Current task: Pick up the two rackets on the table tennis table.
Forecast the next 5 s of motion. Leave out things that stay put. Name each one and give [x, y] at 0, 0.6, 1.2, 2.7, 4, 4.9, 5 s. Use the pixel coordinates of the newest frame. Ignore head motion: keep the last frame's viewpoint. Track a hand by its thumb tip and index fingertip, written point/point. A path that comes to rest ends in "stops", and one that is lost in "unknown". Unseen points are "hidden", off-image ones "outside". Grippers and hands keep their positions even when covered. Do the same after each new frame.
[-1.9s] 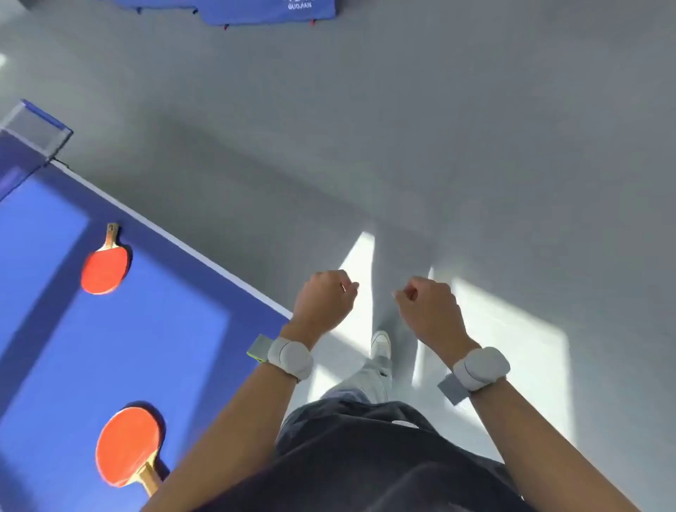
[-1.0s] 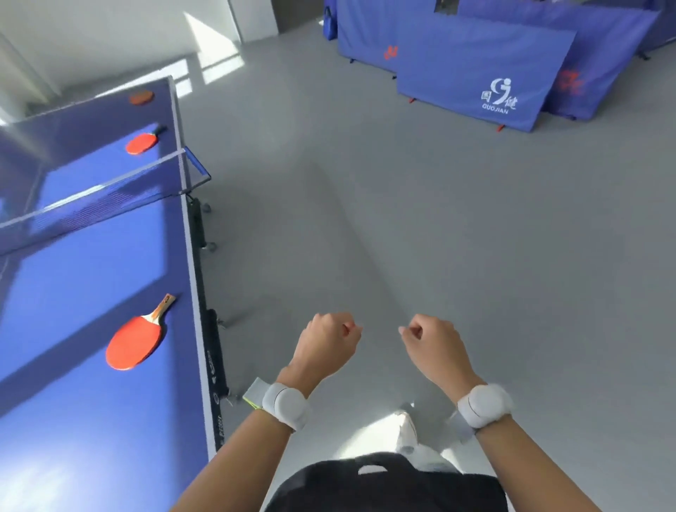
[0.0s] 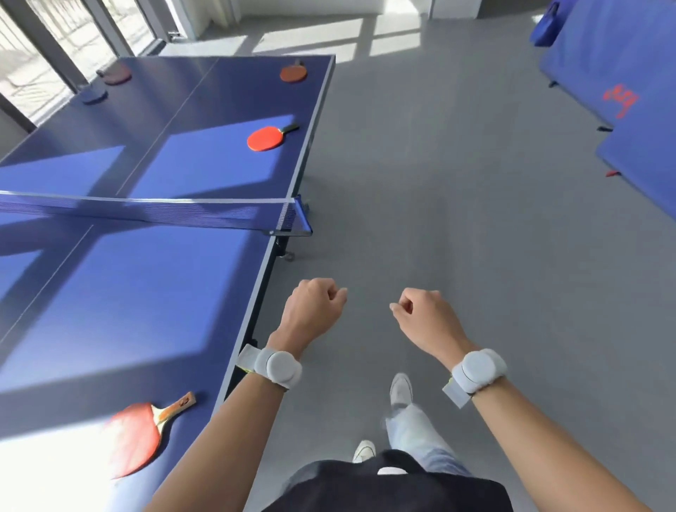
left hand: [340, 291]/[326, 308] [349, 132]/[341, 135] [327, 58]/[324, 62] outside outside [143, 10]/[145, 7] [124, 10]/[125, 6]
right hand: [395, 306]/[407, 319] [380, 139]/[384, 146] [351, 59]/[354, 61] outside outside [139, 0]/[141, 1] outside/[124, 0]

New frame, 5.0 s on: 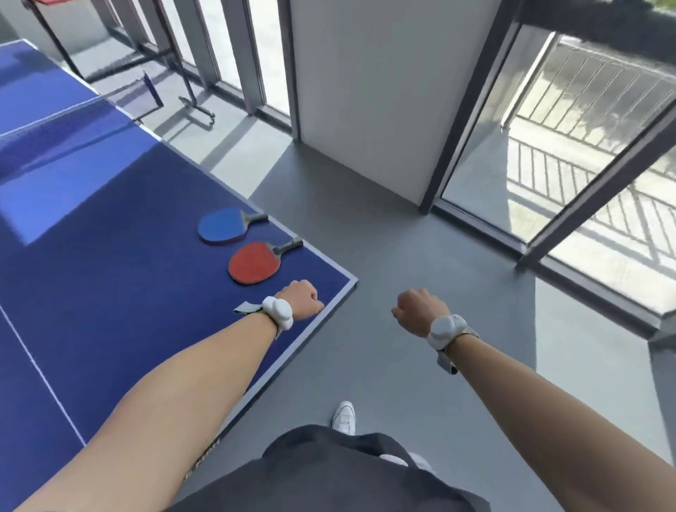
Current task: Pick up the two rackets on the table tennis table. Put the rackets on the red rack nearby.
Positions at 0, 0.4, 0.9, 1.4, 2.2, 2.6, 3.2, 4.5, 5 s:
red and black table tennis racket: [256, 262] [256, 262] [256, 262] [256, 262] [256, 262] [253, 260] [253, 262] outside outside
blue and purple table tennis racket: [225, 225] [225, 225] [225, 225] [225, 225] [225, 225] [224, 226] [223, 221] [241, 500] outside
left hand: [319, 306]/[309, 311] [313, 230]/[308, 237] [282, 196]/[282, 206] [259, 226]/[265, 228] [273, 234]/[247, 268] [277, 240]/[249, 265] [276, 252]/[260, 270] outside outside
right hand: [403, 313]/[412, 320] [369, 222]/[374, 226] [312, 179]/[314, 182] [271, 194]/[266, 198] [256, 216]/[230, 211] [259, 212]/[234, 213] [249, 207]/[237, 208] [287, 477]/[295, 480] outside

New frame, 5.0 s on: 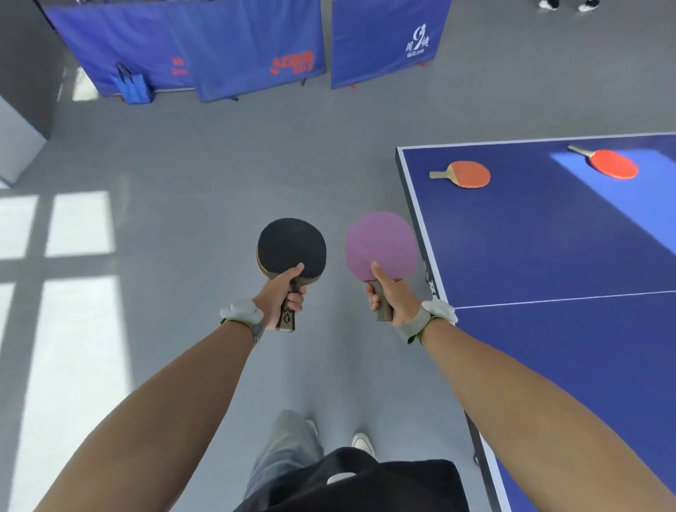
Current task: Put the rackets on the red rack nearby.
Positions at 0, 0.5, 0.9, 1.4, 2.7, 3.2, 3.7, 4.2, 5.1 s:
red and black table tennis racket: [292, 252] [265, 171] [300, 129] [332, 85] [460, 29] [510, 14] [580, 2] outside outside
blue and purple table tennis racket: [381, 249] [348, 190] [360, 156] [377, 117] [486, 72] [533, 51] [603, 40] [668, 22] outside
left hand: [305, 267]/[300, 284] [271, 176]/[267, 193] [302, 134]/[297, 148] [331, 86]/[324, 99] [457, 30]/[449, 37] [506, 17]/[500, 19] [576, 5]/[569, 6] [625, 2]/outside outside
right hand: [372, 264]/[370, 281] [329, 186]/[323, 207] [341, 145]/[335, 164] [362, 99]/[356, 117] [475, 51]/[463, 60] [524, 30]/[511, 40] [594, 22]/[583, 29] [646, 12]/[648, 11] outside

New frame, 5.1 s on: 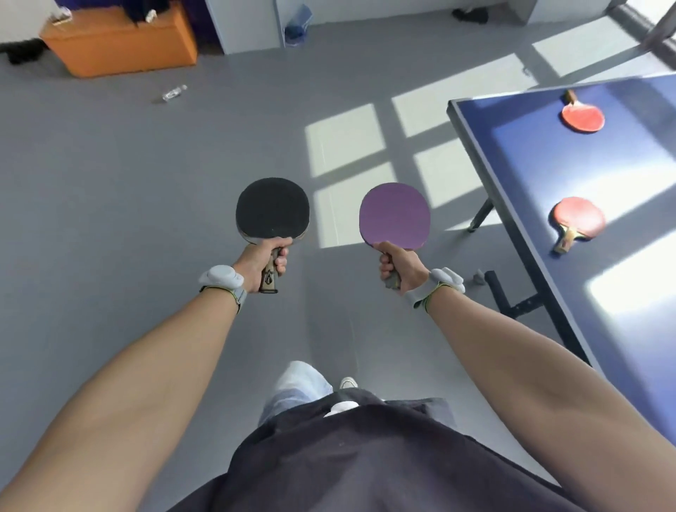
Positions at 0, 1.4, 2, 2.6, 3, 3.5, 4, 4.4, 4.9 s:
red and black table tennis racket: [272, 213] outside outside outside outside outside outside outside outside
blue and purple table tennis racket: [394, 219] [434, 14] outside outside outside outside outside outside outside
left hand: [291, 241]/[283, 244] [373, 14]/[370, 11] outside outside outside outside outside outside outside
right hand: [375, 248]/[384, 251] [418, 31]/[421, 32] outside outside outside outside outside outside outside

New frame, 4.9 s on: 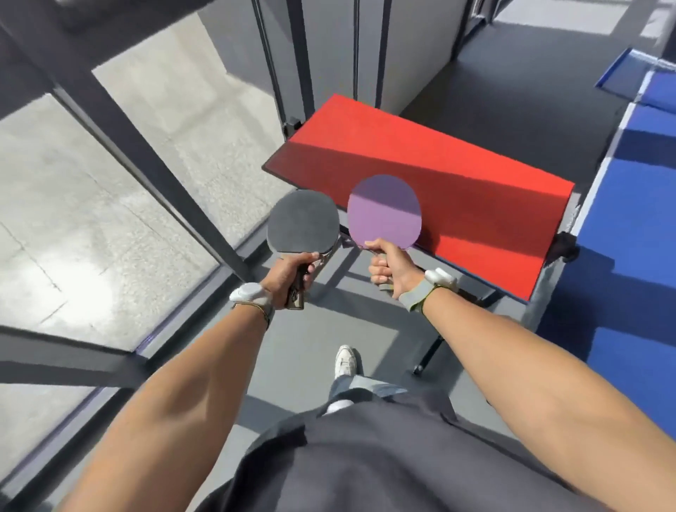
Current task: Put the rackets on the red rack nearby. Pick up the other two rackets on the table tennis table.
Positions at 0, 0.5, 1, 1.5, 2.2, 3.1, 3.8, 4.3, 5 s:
red and black table tennis racket: [303, 226] [320, 142] [331, 123] [323, 125] [322, 127] [322, 127] hidden hidden hidden
blue and purple table tennis racket: [384, 214] [382, 141] [389, 141] [374, 147] [372, 150] [372, 150] hidden hidden hidden
left hand: [318, 258]/[313, 261] [306, 169]/[304, 170] [310, 144]/[306, 125] [310, 152]/[301, 131] [300, 157]/[301, 127] [362, 184]/[347, 181] [539, 474]/[527, 466] outside outside
right hand: [366, 247]/[367, 252] [367, 168]/[374, 167] [366, 173]/[392, 150] [350, 173]/[370, 156] [345, 165]/[363, 161] [401, 256]/[394, 277] outside outside unknown

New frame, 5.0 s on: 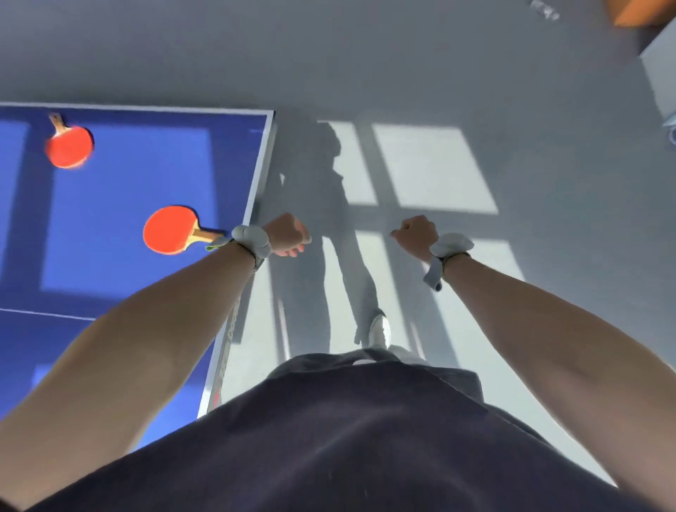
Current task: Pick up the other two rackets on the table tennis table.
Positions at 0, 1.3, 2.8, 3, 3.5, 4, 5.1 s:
left hand: [303, 236]/[305, 241] outside outside outside outside outside outside
right hand: [399, 232]/[401, 239] outside outside outside outside outside outside

